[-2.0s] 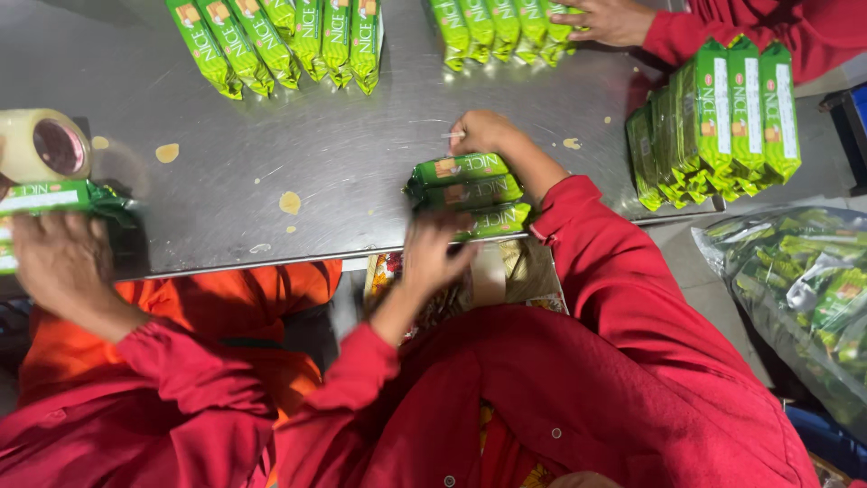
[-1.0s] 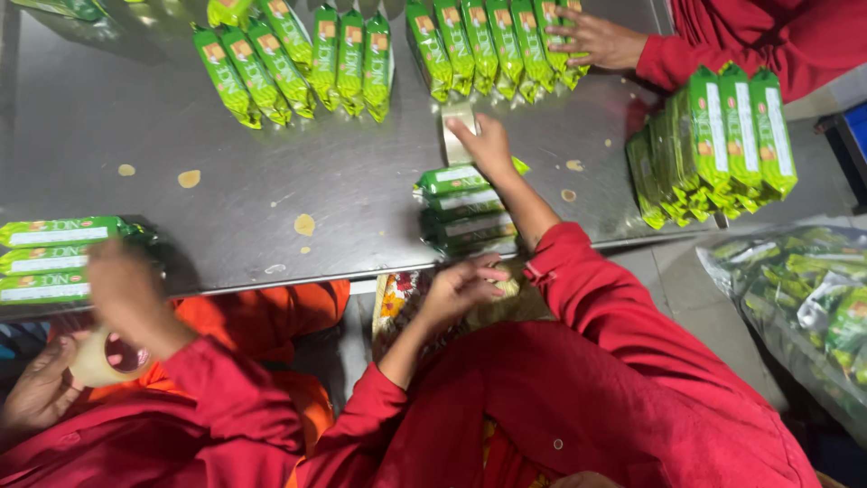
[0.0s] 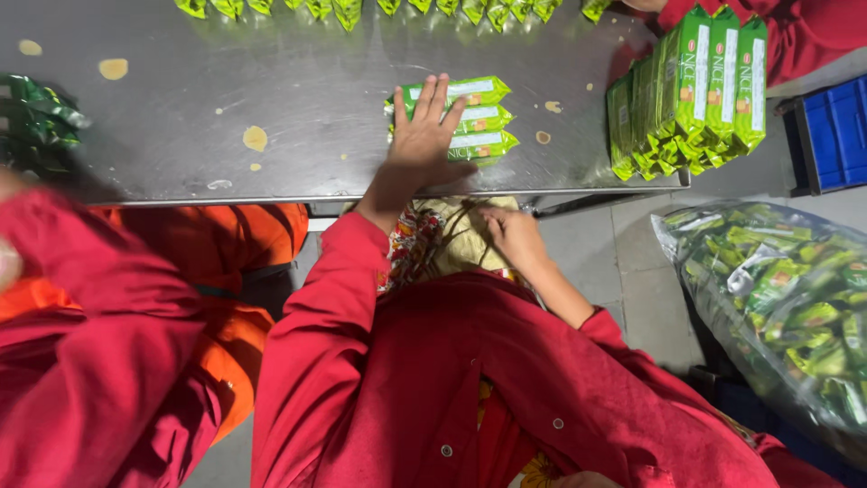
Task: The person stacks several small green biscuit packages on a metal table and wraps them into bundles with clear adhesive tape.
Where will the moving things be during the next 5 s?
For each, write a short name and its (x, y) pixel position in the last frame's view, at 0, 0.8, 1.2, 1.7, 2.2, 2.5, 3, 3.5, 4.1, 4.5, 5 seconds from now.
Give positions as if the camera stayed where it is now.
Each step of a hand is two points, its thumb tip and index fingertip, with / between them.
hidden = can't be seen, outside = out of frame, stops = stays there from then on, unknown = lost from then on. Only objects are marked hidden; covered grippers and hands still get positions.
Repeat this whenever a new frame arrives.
roll of clear adhesive tape: hidden hidden (468, 223) (468, 223) (468, 223) (468, 223) hidden hidden (449, 208) (445, 215) (451, 232)
bundle of green biscuit packs: (454, 121) (534, 88) (600, 99) stops
bundle of green biscuit packs: hidden hidden outside outside (510, 23) (443, 107) (429, 127) (445, 129) (434, 119) stops
left hand: (468, 175)/(456, 99) (416, 97)/(407, 62) (387, 157)/(365, 133) (388, 150)/(372, 134) (379, 148)/(366, 141) (420, 165)/(394, 92) (409, 179)/(371, 76) (438, 177)/(395, 86) (419, 210)/(417, 201) (444, 197)/(432, 194) (449, 214)/(450, 200)
right hand: (487, 218)/(483, 210) (467, 106)/(495, 66) (553, 44)/(561, 37) outside (499, 5)/outside (436, 108)/(418, 88) (504, 101)/(492, 85) (486, 96)/(476, 82) (476, 208)/(480, 195) (442, 223)/(451, 224) (457, 188)/(459, 182)

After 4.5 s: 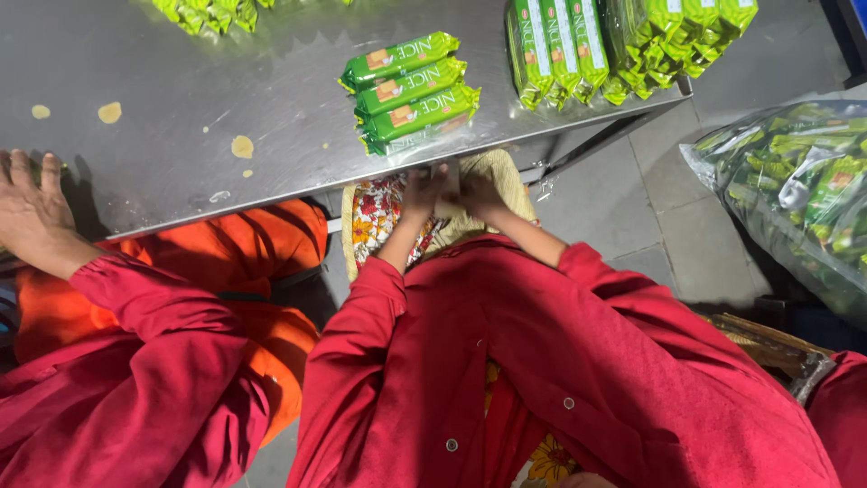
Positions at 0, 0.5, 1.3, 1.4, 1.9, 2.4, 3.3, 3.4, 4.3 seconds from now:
roll of clear adhesive tape: (448, 187) (449, 203) (450, 192) (452, 186) outside (390, 3) (438, 180) stops
bundle of green biscuit packs: (410, 94) (410, 94) (427, 109) (435, 103) (413, 86) (419, 98) (408, 70) (405, 71) (578, 28)
left hand: (443, 170)/(433, 169) (442, 185)/(441, 170) (413, 88)/(398, 77) (414, 84)/(400, 75) (343, 137)/(397, 139) (421, 140)/(388, 66) (433, 103)/(390, 37) (422, 115)/(380, 49) (429, 108)/(429, 64)
right hand: (446, 196)/(456, 195) (443, 156)/(444, 150) (450, 95)/(463, 100) (453, 177)/(461, 167) outside outside/(380, 4) (417, 148)/(418, 144) (419, 128)/(419, 126) (494, 108)/(491, 95)

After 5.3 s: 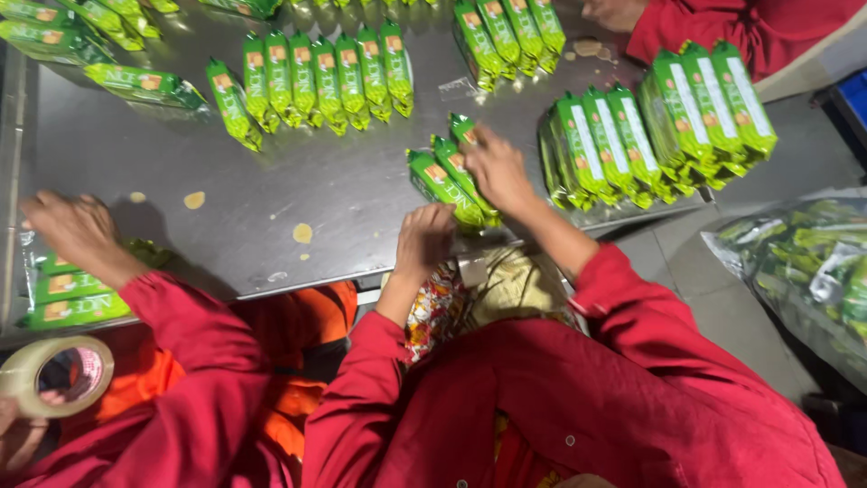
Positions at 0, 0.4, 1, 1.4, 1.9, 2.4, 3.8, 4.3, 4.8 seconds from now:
roll of clear adhesive tape: (479, 268) (479, 268) (479, 268) (479, 268) (474, 285) (471, 251) (435, 115) (504, 254) (509, 251)
bundle of green biscuit packs: (458, 174) (446, 191) (460, 184) (452, 184) (452, 184) (446, 190) (470, 172) (484, 168) (481, 171)
left hand: (449, 227)/(452, 207) (497, 218)/(467, 184) (467, 230)/(413, 164) (441, 268)/(435, 259) (465, 256)/(473, 259) (478, 272)/(448, 238) (499, 261)/(478, 210) (470, 216)/(447, 161) (490, 211)/(457, 147)
right hand: (471, 163)/(463, 148) (430, 160)/(425, 157) (491, 147)/(478, 141) (505, 260)/(502, 245) (481, 298)/(487, 291) (448, 159)/(451, 158) (419, 125)/(433, 115) (499, 264)/(500, 241) (491, 245)/(489, 244)

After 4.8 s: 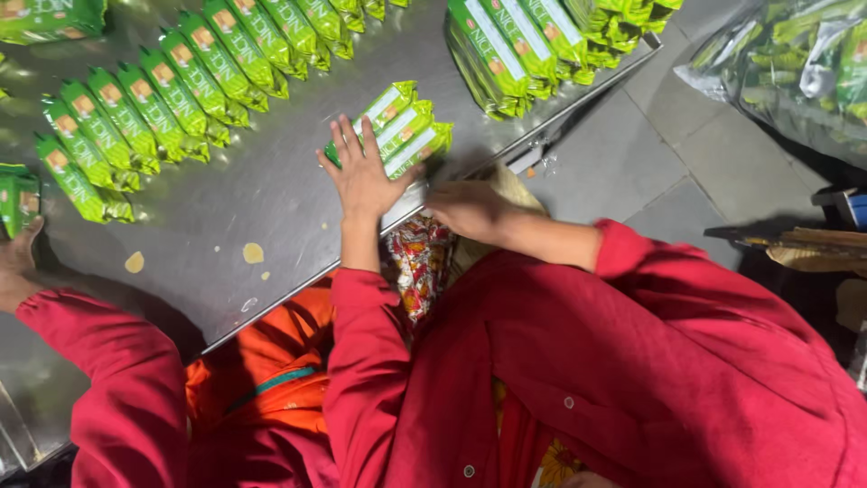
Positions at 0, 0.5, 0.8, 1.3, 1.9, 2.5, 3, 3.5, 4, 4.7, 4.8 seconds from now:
roll of clear adhesive tape: (449, 213) (451, 212) (453, 212) (453, 212) (453, 212) (453, 212) (453, 212) (453, 212) (453, 212) (453, 212) (434, 198)
bundle of green biscuit packs: (390, 137) (406, 90) (512, 32) (491, 21) (172, 238) (152, 213) stops
tall stack of green biscuit bundles: (616, 16) (616, 16) (616, 16) outside (263, 162) (239, 139) stops
bundle of green biscuit packs: hidden hidden hidden outside outside outside outside (412, 78) (422, 115) (399, 123) (399, 123)
left hand: (423, 170)/(359, 117) (417, 149)/(349, 62) (475, 76)/outside (451, 79)/(419, 52) (173, 251)/(162, 227) (353, 252)/(334, 244) (364, 198)/(350, 220) (377, 181)/(355, 172) (429, 169)/(359, 103) (408, 222)/(401, 214) (413, 207)/(398, 196)
right hand: (438, 206)/(438, 204) (615, 109)/(601, 97) outside outside (296, 112)/(283, 122) (432, 85)/(419, 83) outside (417, 110)/(399, 43) (449, 73)/(438, 55) (463, 172)/(468, 163) (444, 203)/(450, 178)

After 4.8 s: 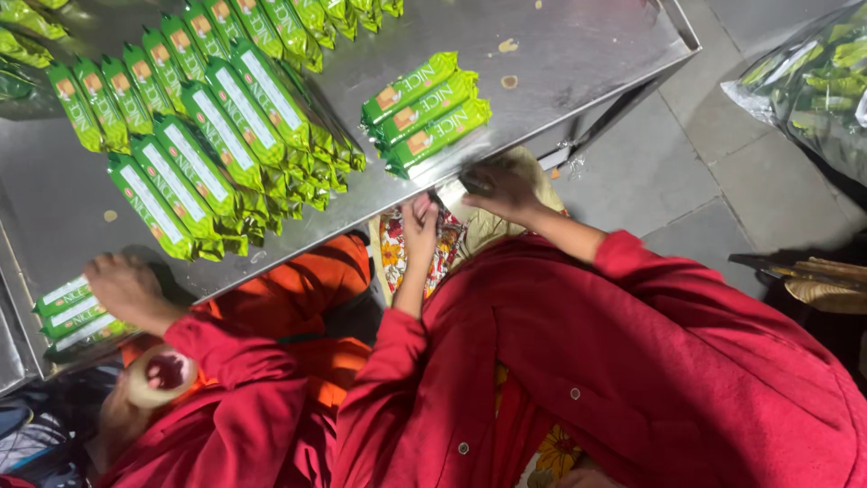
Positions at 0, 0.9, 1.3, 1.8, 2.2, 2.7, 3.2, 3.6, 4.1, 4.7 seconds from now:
roll of clear adhesive tape: (455, 197) (462, 181) (480, 195) (470, 187) (389, 8) (385, 44) (463, 187) (471, 170) stops
bundle of green biscuit packs: (425, 114) (421, 117) (442, 132) (443, 128) (437, 105) (429, 124) (431, 106) (431, 94) (458, 76) outside
left hand: (435, 201)/(421, 188) (473, 206)/(433, 176) (454, 180)/(428, 155) (389, 95)/(396, 96) (408, 171)/(459, 151) (440, 159)/(395, 104) (431, 164)/(392, 100) (455, 127)/(418, 76) (449, 126)/(380, 63) (420, 130)/(373, 100)
right hand: (466, 200)/(475, 174) (427, 113)/(432, 111) (422, 90)/(427, 82) (455, 194)/(455, 191) outside (377, 54)/(389, 63) (482, 199)/(483, 199) (460, 158)/(464, 159) (457, 124)/(457, 61) outside

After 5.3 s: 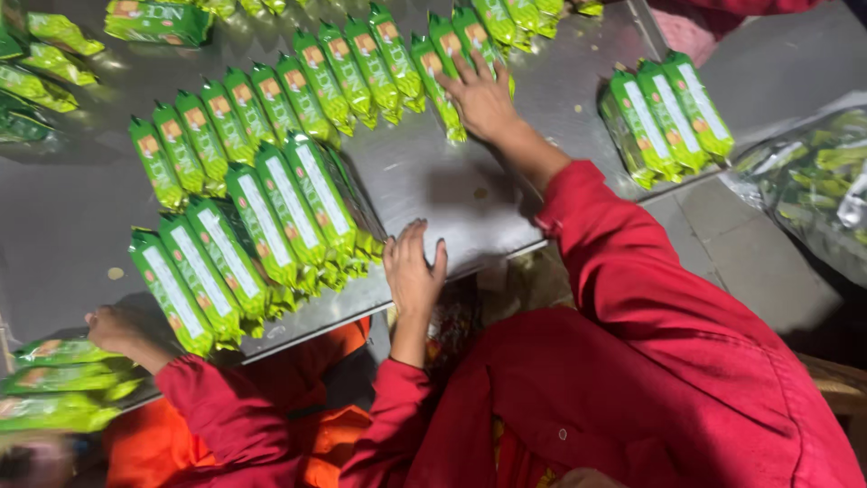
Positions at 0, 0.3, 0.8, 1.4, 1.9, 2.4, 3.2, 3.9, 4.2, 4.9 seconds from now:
roll of clear adhesive tape: (515, 303) (515, 303) (515, 303) (515, 303) (497, 276) (505, 319) (480, 298) (499, 199) (421, 136) (501, 290)
bundle of green biscuit packs: (461, 70) (483, 176) (484, 214) (466, 200) (451, 189) (451, 189) (465, 212) (451, 214) (443, 199) (454, 189)
left hand: (440, 244)/(420, 222) (474, 235)/(477, 213) (487, 253)/(445, 211) (479, 257)/(410, 193) (483, 256)/(468, 241) (497, 291)/(509, 283) (442, 211)/(421, 186) (398, 217)/(413, 203) (514, 291)/(476, 241) (459, 240)/(417, 180)
right hand: (449, 98)/(437, 73) (495, 176)/(481, 160) (490, 173)/(472, 163) (500, 165)/(489, 151) (491, 263)/(497, 258) (515, 295)/(522, 281) (428, 173)/(438, 159) (518, 184)/(500, 169) (413, 126)/(420, 128) (499, 295)/(496, 291)

